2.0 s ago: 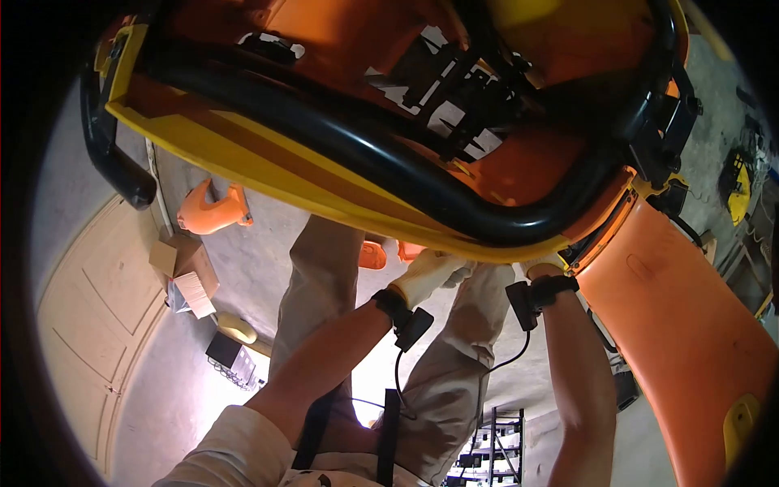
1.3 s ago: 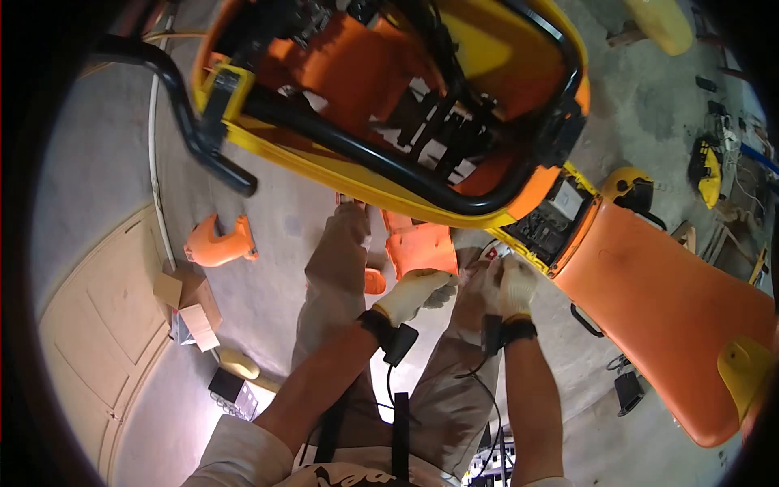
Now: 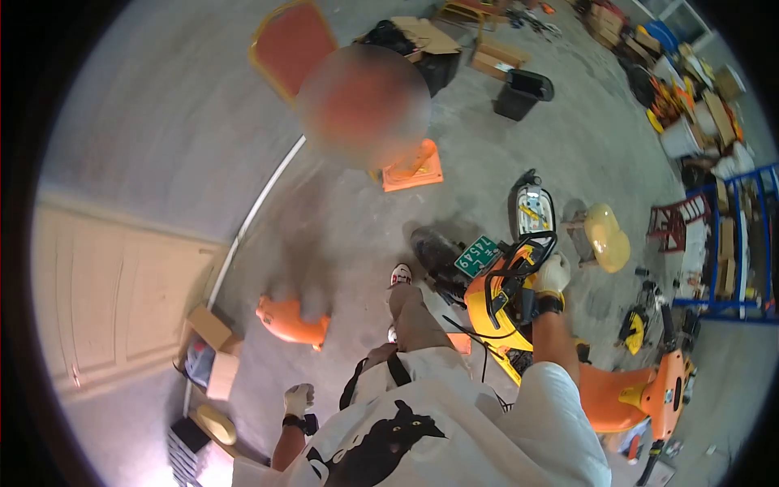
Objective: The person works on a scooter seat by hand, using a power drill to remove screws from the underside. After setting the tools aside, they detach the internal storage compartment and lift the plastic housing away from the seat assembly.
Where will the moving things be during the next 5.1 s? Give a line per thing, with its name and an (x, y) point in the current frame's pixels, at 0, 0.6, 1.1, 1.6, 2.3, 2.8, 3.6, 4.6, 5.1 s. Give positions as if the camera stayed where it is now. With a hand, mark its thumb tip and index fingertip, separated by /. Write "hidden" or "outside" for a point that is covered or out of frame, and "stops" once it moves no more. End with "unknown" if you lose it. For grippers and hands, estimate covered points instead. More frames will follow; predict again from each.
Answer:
left hand: (306, 388)/(310, 389) (306, 218)/(306, 226) (303, 174)/(300, 178) (320, 146)/(317, 152) (468, 90)/(463, 95) (451, 94)/(446, 99) (508, 91)/(499, 92) (513, 90)/(507, 90) (522, 90)/(514, 89)
right hand: (557, 255)/(555, 249) (552, 266)/(551, 266) (552, 285)/(554, 288) (553, 283)/(556, 285) (559, 248)/(561, 248) (544, 258)/(544, 252) (542, 268)/(537, 280) (540, 256)/(534, 266) (538, 256)/(534, 265)

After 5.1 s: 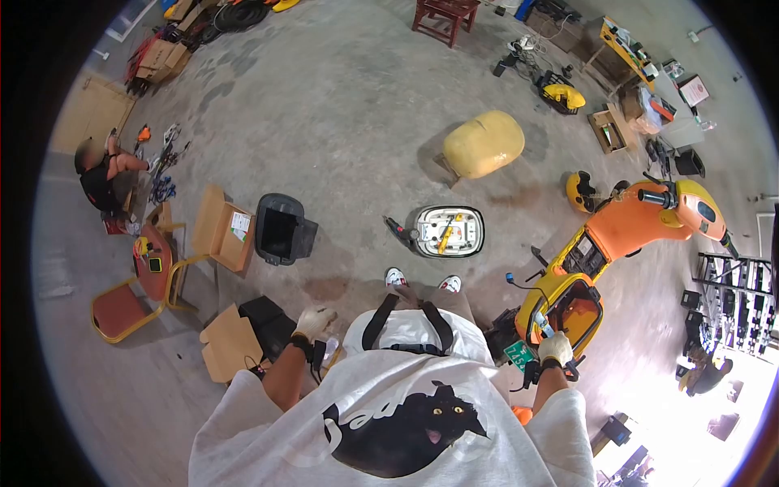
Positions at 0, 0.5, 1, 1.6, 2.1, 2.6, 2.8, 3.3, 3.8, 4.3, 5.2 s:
left hand: (334, 313)/(333, 320) (331, 314)/(329, 319) (332, 310)/(330, 316) (339, 302)/(334, 311) (352, 264)/(348, 265) (383, 206)/(372, 203) (406, 161)/(391, 161) (539, 455)/(523, 435) (466, 438)/(454, 417) (525, 445)/(509, 424) (443, 433)/(434, 414)

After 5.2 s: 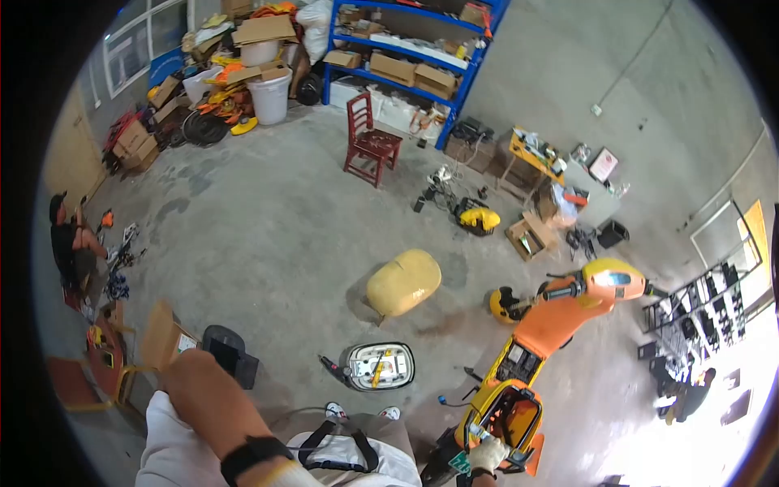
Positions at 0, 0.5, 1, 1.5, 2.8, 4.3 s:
left hand: outside (297, 373)/(287, 372) (293, 385)/(283, 389) (323, 371)/(314, 377) (319, 382)/(311, 383) (222, 411)/(220, 413)
right hand: (474, 443)/(486, 439) (478, 446)/(481, 445) (478, 443)/(481, 440) (484, 440)/(484, 438) (491, 440)/(493, 438) (292, 407)/(291, 405)

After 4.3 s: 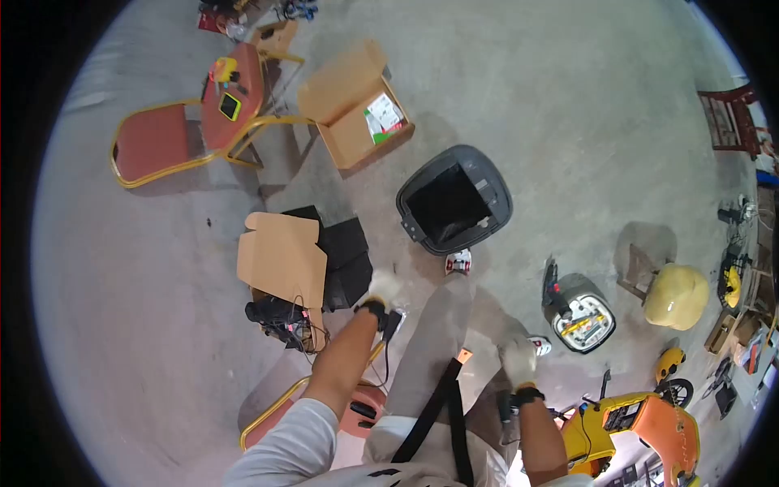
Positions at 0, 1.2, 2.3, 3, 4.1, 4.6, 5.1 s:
black plastic seat storage compartment: (453, 201) (563, 293) (610, 416) (610, 390) (609, 341) (610, 343) (618, 347)
left hand: (402, 272)/(395, 265) (529, 264)/(522, 247) (586, 371)/(583, 356) (560, 354)/(556, 350) (546, 348)/(550, 350) (549, 356)/(552, 359) (561, 358)/(559, 363)
right hand: (505, 347)/(505, 342) (566, 327)/(558, 322) (586, 435)/(582, 432) (617, 406)/(598, 413) (627, 308)/(619, 321) (629, 310)/(622, 327) (638, 317)/(632, 338)

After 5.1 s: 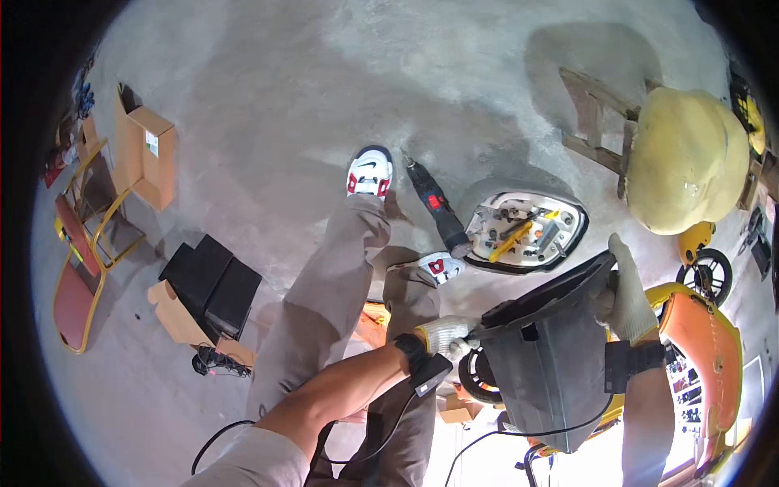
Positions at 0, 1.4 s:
black plastic seat storage compartment: (548, 356) (531, 448)
left hand: (478, 327)/(476, 339) (491, 431)/(485, 388)
right hand: (615, 238)/(606, 289) outside/(556, 486)

